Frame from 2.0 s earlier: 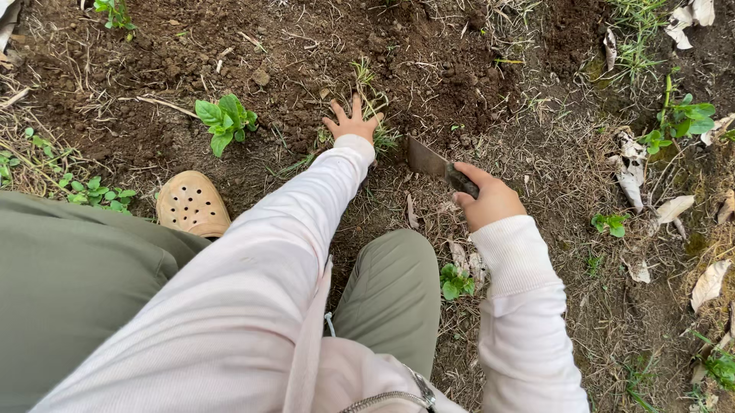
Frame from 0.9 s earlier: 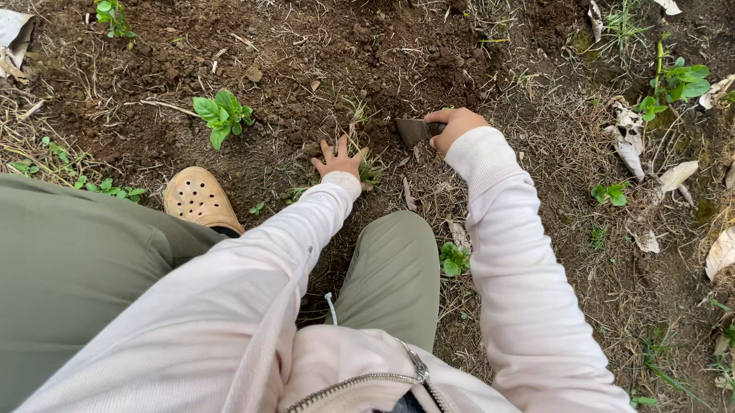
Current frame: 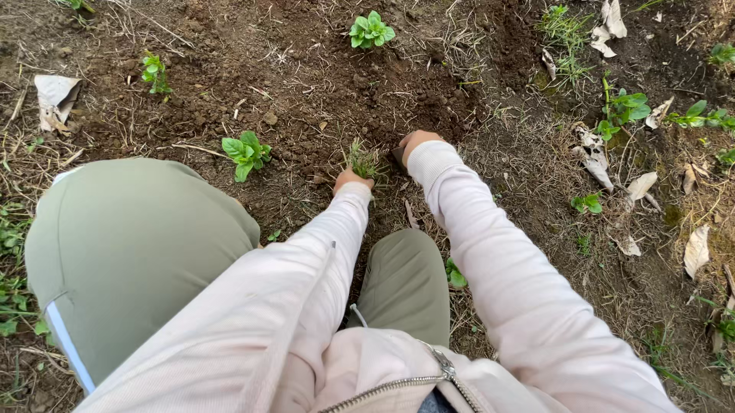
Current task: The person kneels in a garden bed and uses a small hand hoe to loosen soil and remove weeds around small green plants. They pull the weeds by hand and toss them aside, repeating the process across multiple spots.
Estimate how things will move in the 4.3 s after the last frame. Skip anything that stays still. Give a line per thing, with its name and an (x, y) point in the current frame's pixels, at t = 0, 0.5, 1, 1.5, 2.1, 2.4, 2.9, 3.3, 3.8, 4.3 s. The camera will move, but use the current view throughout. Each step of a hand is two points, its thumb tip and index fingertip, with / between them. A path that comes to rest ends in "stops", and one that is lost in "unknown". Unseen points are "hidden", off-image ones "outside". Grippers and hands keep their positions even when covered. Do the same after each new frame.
metal hand hoe with dark handle: (399, 155) (397, 142) (395, 127) outside hidden hidden hidden hidden hidden hidden
clump of dry grassy weeds: (362, 163) (373, 142) (344, 87) outside hidden hidden hidden hidden hidden hidden
left hand: (373, 182)/(349, 169) (387, 162)/(363, 142) (362, 113)/(335, 95) outside unknown
right hand: (400, 153)/(401, 149) (407, 165)/(413, 168) (403, 139)/(393, 121) outside unknown

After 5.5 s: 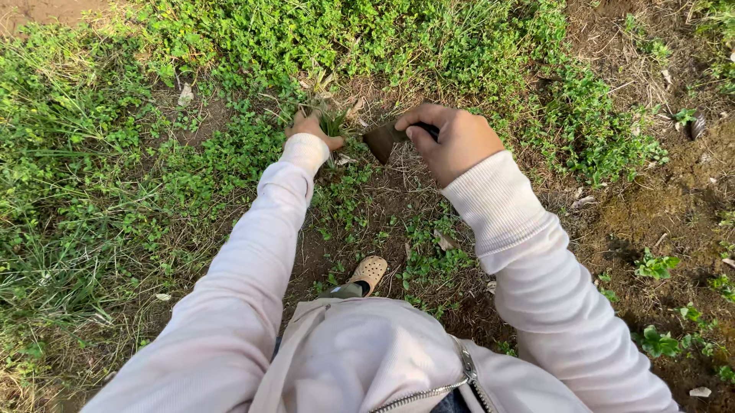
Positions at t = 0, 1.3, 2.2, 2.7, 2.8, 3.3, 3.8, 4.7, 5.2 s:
metal hand hoe with dark handle: (393, 134) (500, 201) outside outside outside outside outside (588, 394) (586, 397)
left hand: (340, 144)/(317, 114) (424, 164)/(426, 113) (637, 363)/(683, 326) outside outside outside outside (549, 354)/(549, 358) (552, 362)/(562, 375)
right hand: (414, 133)/(404, 123) (513, 197)/(503, 184) outside outside outside outside outside (600, 405)/(601, 404) (596, 410)/outside

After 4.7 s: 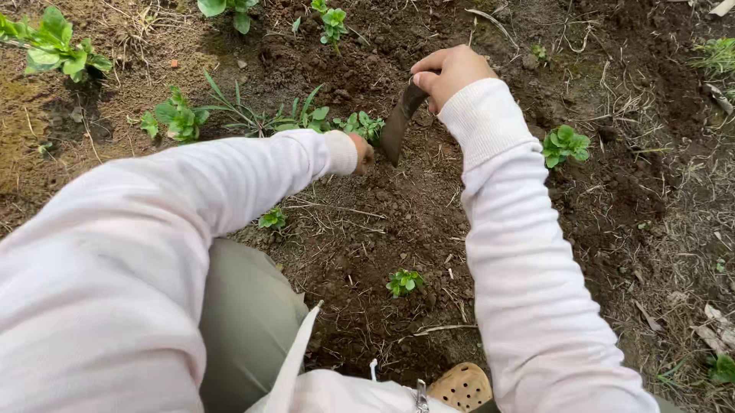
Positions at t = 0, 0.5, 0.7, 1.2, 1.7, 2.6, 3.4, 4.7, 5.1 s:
metal hand hoe with dark handle: (405, 109) (414, 105) (409, 97) (391, 103) (438, 89) (416, 105) (404, 108) (397, 68) (371, 121)
bunch of green leafy weeds and grass: (363, 125) (361, 127) (360, 128) (359, 130) (356, 132) (350, 136) (333, 157) hidden hidden
left hand: (360, 173)/(368, 160) (371, 143)/(384, 117) (358, 143)/(360, 120) (339, 139)/(346, 131) (343, 134)/(345, 132) (347, 139)/(332, 128) (327, 154)/(336, 148) (350, 189)/(361, 168) (341, 177)/(348, 171)
right hand: (416, 77)/(412, 71) (432, 75)/(438, 64) (432, 61)/(438, 62) (399, 39)/(403, 69) (514, 60)/(495, 78) (470, 68)/(460, 94) (451, 79)/(441, 101) (433, 27)/(435, 57) (393, 83)/(396, 106)

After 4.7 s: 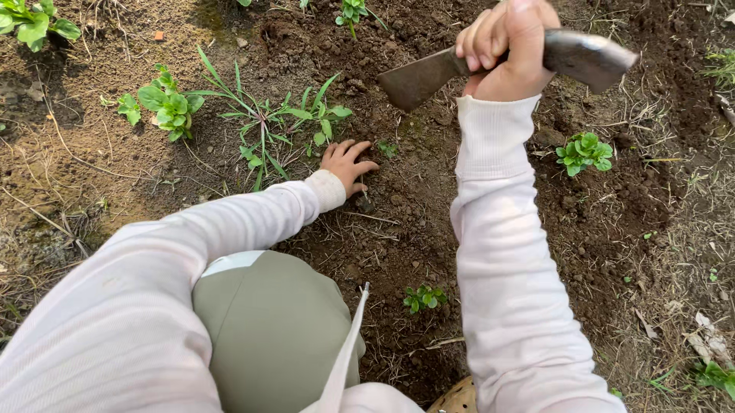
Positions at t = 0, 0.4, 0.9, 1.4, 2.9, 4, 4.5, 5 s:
metal hand hoe with dark handle: (454, 63) (408, 122) (421, 110) (418, 110) outside outside (273, 57) (269, 63)
bunch of green leafy weeds and grass: hidden hidden hidden hidden (248, 149) (273, 124) (264, 132) (274, 154)
left hand: (362, 189)/(375, 166) (352, 174)/(359, 168) (355, 170)/(370, 164) (339, 147)/(350, 125) (249, 133)/(237, 137) (263, 137)/(256, 135) (264, 143)/(255, 138) (269, 164)/(262, 154)
right hand: (507, 17)/(503, 54) (439, 79)/(439, 107) (453, 67)/(454, 88) (448, 62)/(446, 89) outside outside outside/(308, 35) (283, 16)/(293, 47)

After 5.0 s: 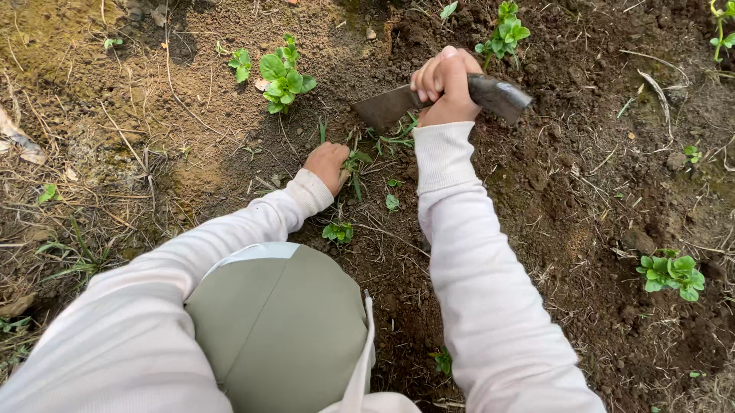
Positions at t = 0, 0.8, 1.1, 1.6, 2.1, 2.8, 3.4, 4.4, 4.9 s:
metal hand hoe with dark handle: (411, 98) (411, 106) (447, 87) (485, 47) (445, 127) (453, 154) (464, 161) (447, 133) (469, 188)
bunch of green leafy weeds and grass: (355, 164) (351, 141) (346, 139) (333, 147) (352, 151) (377, 151) (371, 102) (364, 123) (343, 150)
left hand: (346, 172)/(343, 160) (343, 150)/(339, 142) (342, 148)/(338, 142) (336, 154)/(339, 145) (347, 167)/(342, 154) (357, 152)/(371, 144) (362, 111)/(372, 91) (352, 134)/(366, 107) (327, 160)/(343, 142)
right hand: (450, 58)/(444, 91) (457, 60)/(445, 96) (514, 41)/(500, 64) outside/(564, 45) (526, 91)/(510, 104) (473, 104)/(471, 135) (500, 115)/(491, 145) (505, 104)/(495, 130) (514, 147)/(504, 179)

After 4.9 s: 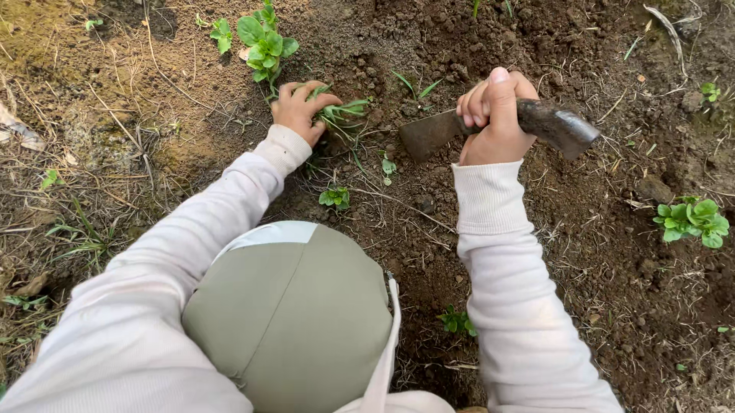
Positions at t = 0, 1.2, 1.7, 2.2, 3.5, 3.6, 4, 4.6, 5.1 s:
metal hand hoe with dark handle: (457, 123) (425, 94) (420, 120) (416, 90) (418, 104) (422, 104) stops
bunch of green leafy weeds and grass: (334, 112) (306, 168) (310, 157) (336, 159) (353, 166) (351, 161) (349, 150) (347, 153) (284, 94)
left hand: (319, 124)/(333, 103) (300, 176)/(318, 156) (319, 170)/(327, 135) (336, 171)/(345, 158) (336, 174)/(337, 162) (347, 172)/(347, 158) (361, 168)/(349, 146) (354, 165)/(351, 153) (311, 99)/(303, 118)
right hand: (500, 70)/(492, 108) (478, 31)/(461, 59) (492, 78)/(476, 106) (384, 54)/(393, 89) (436, 39)/(434, 75) (445, 40)/(441, 73) (455, 38)/(452, 73) (455, 37)/(446, 71) (456, 44)/(455, 82)

